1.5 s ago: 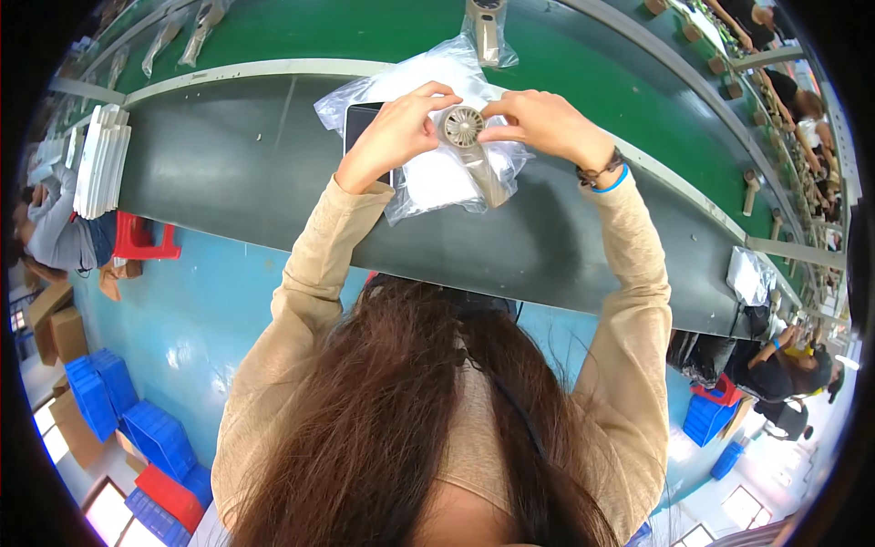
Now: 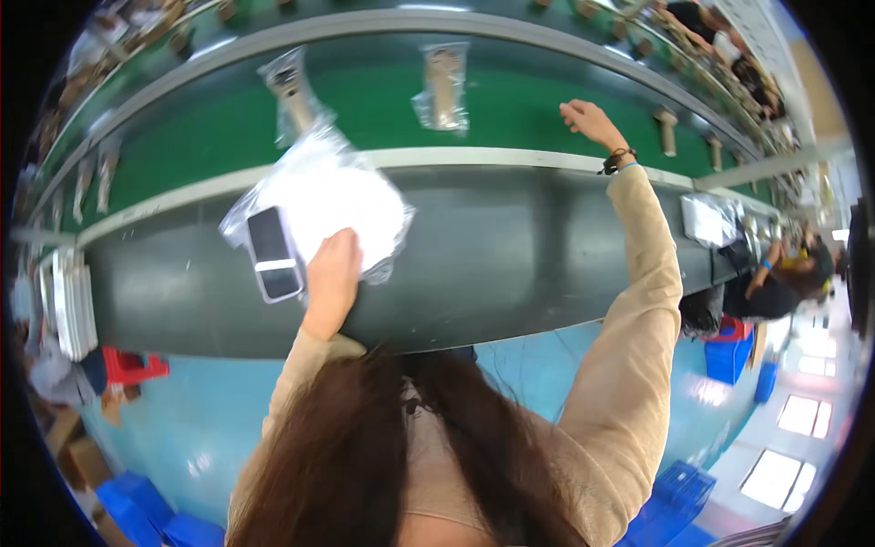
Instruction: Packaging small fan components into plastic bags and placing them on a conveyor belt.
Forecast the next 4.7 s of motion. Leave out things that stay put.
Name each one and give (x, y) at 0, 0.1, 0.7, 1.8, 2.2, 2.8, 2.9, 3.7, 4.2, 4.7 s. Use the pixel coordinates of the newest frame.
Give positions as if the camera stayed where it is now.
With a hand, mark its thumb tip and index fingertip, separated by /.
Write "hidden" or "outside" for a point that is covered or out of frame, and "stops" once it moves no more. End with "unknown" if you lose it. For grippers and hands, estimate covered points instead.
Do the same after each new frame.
beige handheld fan: (666, 130) (666, 130) (664, 125) (320, 425) (291, 357) (284, 303) (288, 292) (315, 263) stops
clear plastic bag: hidden hidden hidden (360, 270) (323, 300) (321, 266) (317, 267) (332, 264) (336, 260) (338, 254)
left hand: (355, 251)/(354, 237) (350, 247)/(349, 231) (376, 258)/(369, 250) (390, 264)/(392, 217) (373, 249)/(385, 190) (327, 213)/(322, 197) (333, 206)/(328, 198) (320, 188)/(327, 177) (320, 192)/(325, 183) (336, 165)/(343, 149)
right hand: (564, 101)/(567, 108) (584, 119)/(588, 127) (649, 116)/(666, 108) (455, 275)/(501, 218) (400, 256)/(408, 204) (377, 259)/(352, 212) (376, 259)/(350, 212) (376, 214)/(365, 196) (372, 225)/(373, 194) (375, 189)/(377, 161)

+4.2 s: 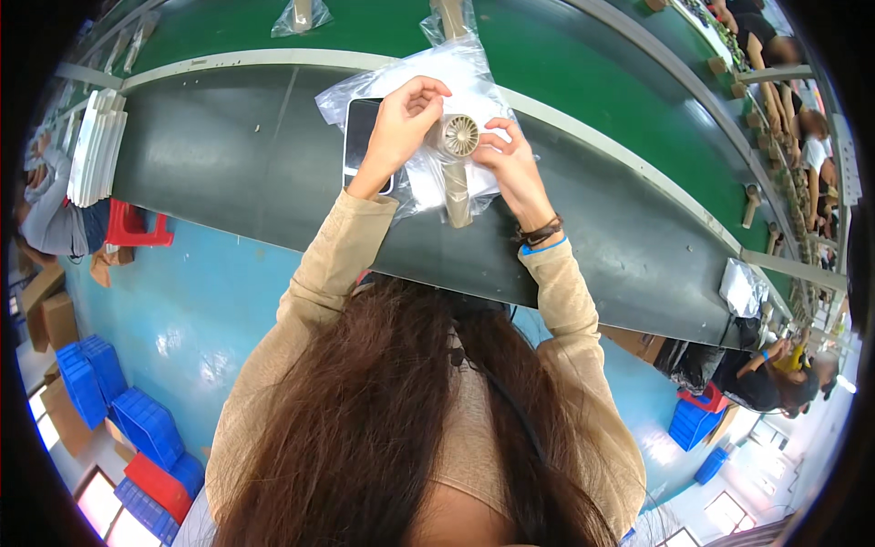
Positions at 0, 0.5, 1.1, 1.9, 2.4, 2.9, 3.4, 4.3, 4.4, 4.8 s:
beige handheld fan: (458, 156) (478, 153) (581, 74) (475, 14) stops
beige handheld fan: (751, 204) (751, 204) (751, 204) (751, 204) (751, 204) (751, 204) (751, 204) (733, 165) (733, 165) (658, 170)
clear plastic bag: (451, 168) (477, 159) (580, 76) (470, 19) stops
left hand: (440, 100)/(447, 95) (471, 82)/(482, 70) (556, 40)/(550, 20) (461, 172)/(461, 165) (470, 171)/(465, 158) (471, 176)/(464, 156) (445, 167)/(450, 159) (439, 180)/(441, 166) (444, 177)/(446, 158) (444, 175)/(451, 146)
right hand: (473, 153)/(484, 126) (502, 120)/(515, 95) (624, 50)/(631, 44) (649, 117)/(649, 108) (503, 195)/(492, 179) (493, 189)/(492, 180) (578, 185)/(581, 178) (714, 155)/(728, 155) (719, 159)/(731, 158) (671, 190)/(689, 159)

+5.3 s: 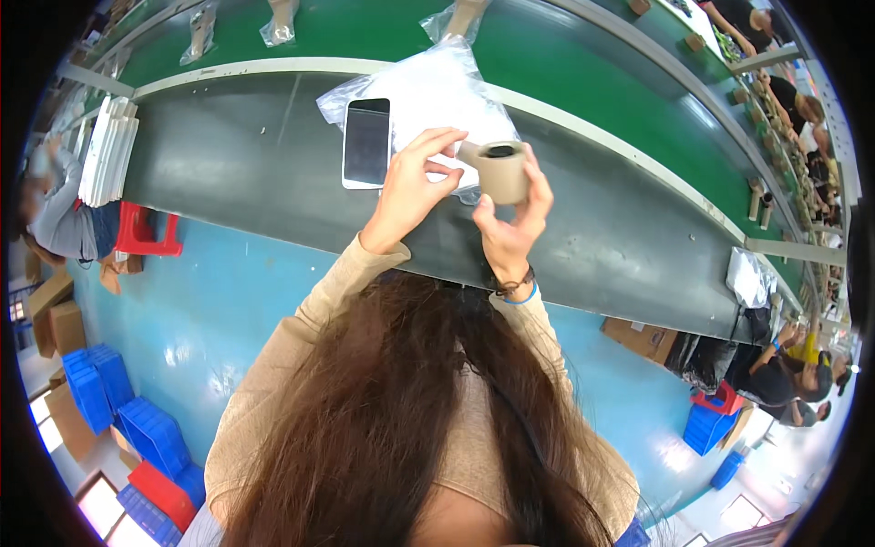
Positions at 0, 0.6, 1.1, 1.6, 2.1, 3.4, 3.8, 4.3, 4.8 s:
beige handheld fan: (495, 168) (469, 122) (497, 127) (598, 65) (470, 8) stops
beige handheld fan: (755, 197) (755, 197) (755, 197) (755, 197) (755, 197) (750, 190) (714, 160) (556, 184) (487, 151)
clear plastic bag: (459, 168) (462, 145) (494, 136) (597, 73) (468, 9) stops
clear plastic bag: hidden hidden hidden hidden hidden hidden hidden (467, 169) (441, 170)
left hand: (456, 173)/(468, 133) (437, 114)/(463, 85) (466, 107)/(482, 77) (470, 186)/(474, 164) (463, 179)/(456, 174) (449, 174)/(448, 165) (455, 174)/(457, 158) (459, 167)/(477, 140) (461, 148)/(485, 115)
right hand: (485, 200)/(530, 162) (469, 138)/(489, 91) (513, 92)/(506, 99) (623, 29)/(620, 37) (641, 40)/(638, 43) (730, 166)/(746, 169) (707, 163)/(723, 154) (561, 201)/(584, 184) (478, 177)/(512, 135)

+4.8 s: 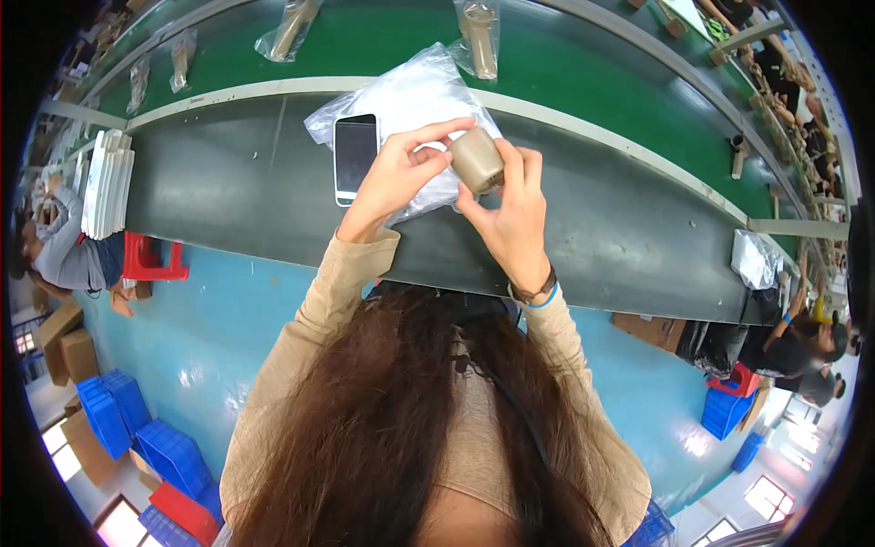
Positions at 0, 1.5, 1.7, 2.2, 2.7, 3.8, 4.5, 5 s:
beige handheld fan: (474, 160) (563, 55) (559, 59) (500, 38) stops
beige handheld fan: (738, 155) (738, 155) (738, 155) (725, 132) (708, 133) (503, 197) (459, 171) (503, 154)
clear plastic bag: (435, 178) (558, 62) (554, 60) (496, 43) stops
clear plastic bag: hidden hidden hidden hidden hidden (470, 181) (463, 177) (500, 158)
left hand: (449, 158)/(471, 122) (463, 189)/(465, 176) (457, 181)/(459, 172) (439, 185)/(434, 179) (440, 181)/(439, 170) (469, 188)/(497, 148) (440, 126)/(468, 98) (473, 100)/(481, 67)
right hand: (469, 185)/(499, 141) (584, 13)/(590, 14) (590, 21)/(596, 25) (714, 136)/(724, 137) (705, 126)/(712, 116) (499, 194)/(547, 166) (496, 172)/(494, 154) (548, 100)/(545, 107)

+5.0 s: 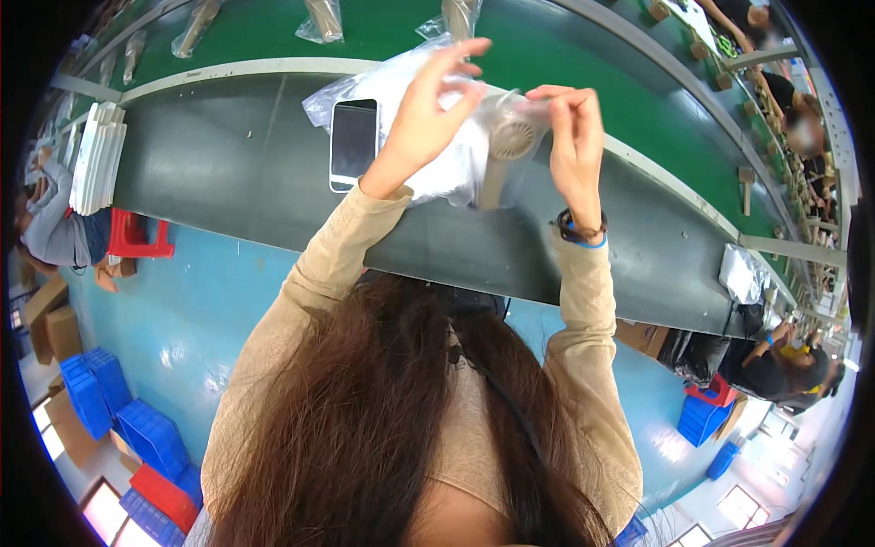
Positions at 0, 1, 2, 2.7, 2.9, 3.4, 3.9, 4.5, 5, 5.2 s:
beige handheld fan: (506, 150) (465, 21) stops
beige handheld fan: (745, 187) (745, 187) (745, 187) (729, 160) (718, 144) (707, 131) (571, 196) (465, 159) (462, 125) (465, 139)
clear plastic bag: (500, 153) (461, 26) stops
clear plastic bag: hidden hidden hidden hidden hidden hidden (464, 173) (440, 166) (467, 136) (471, 147)
left hand: (477, 93)/(488, 60) (449, 156)/(442, 139) (457, 172)/(457, 165) (434, 175)/(435, 167) (436, 182)/(436, 173) (451, 173)/(447, 156) (460, 167)/(468, 157) (460, 127)/(481, 110) (437, 81)/(460, 64) (454, 85)/(474, 67)
right hand: (553, 99)/(550, 106) (624, 42)/(623, 39) (607, 187)/(592, 182) (710, 167)/(719, 171) (708, 147)/(729, 152) (703, 126)/(721, 126) (586, 211)/(600, 195) (459, 168)/(498, 129) (494, 128)/(497, 109) (502, 125)/(501, 124)

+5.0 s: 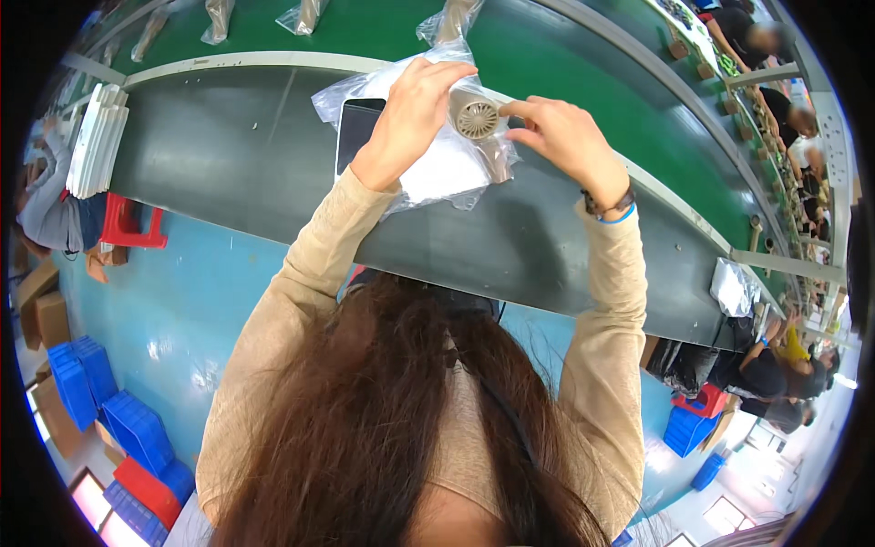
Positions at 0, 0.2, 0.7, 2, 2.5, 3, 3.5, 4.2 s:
beige handheld fan: (481, 130) (484, 144) (566, 85) (559, 61) (559, 61) (559, 61) hidden hidden
clear plastic bag: (479, 141) (483, 152) (558, 87) (532, 41) stops
left hand: (449, 85)/(473, 70) (466, 90)/(487, 74) (464, 159)/(468, 143) (459, 174)/(450, 166) (449, 163)/(450, 149) (451, 166)/(452, 152) (428, 165)/(434, 161) (436, 159)/(443, 152)
right hand: (502, 135)/(505, 117) (511, 133)/(509, 131) (604, 41)/(602, 44) (561, 167)/(549, 165) (552, 169)/(542, 167) (545, 168)/(536, 167) (554, 174)/(558, 164) (704, 538)/outside

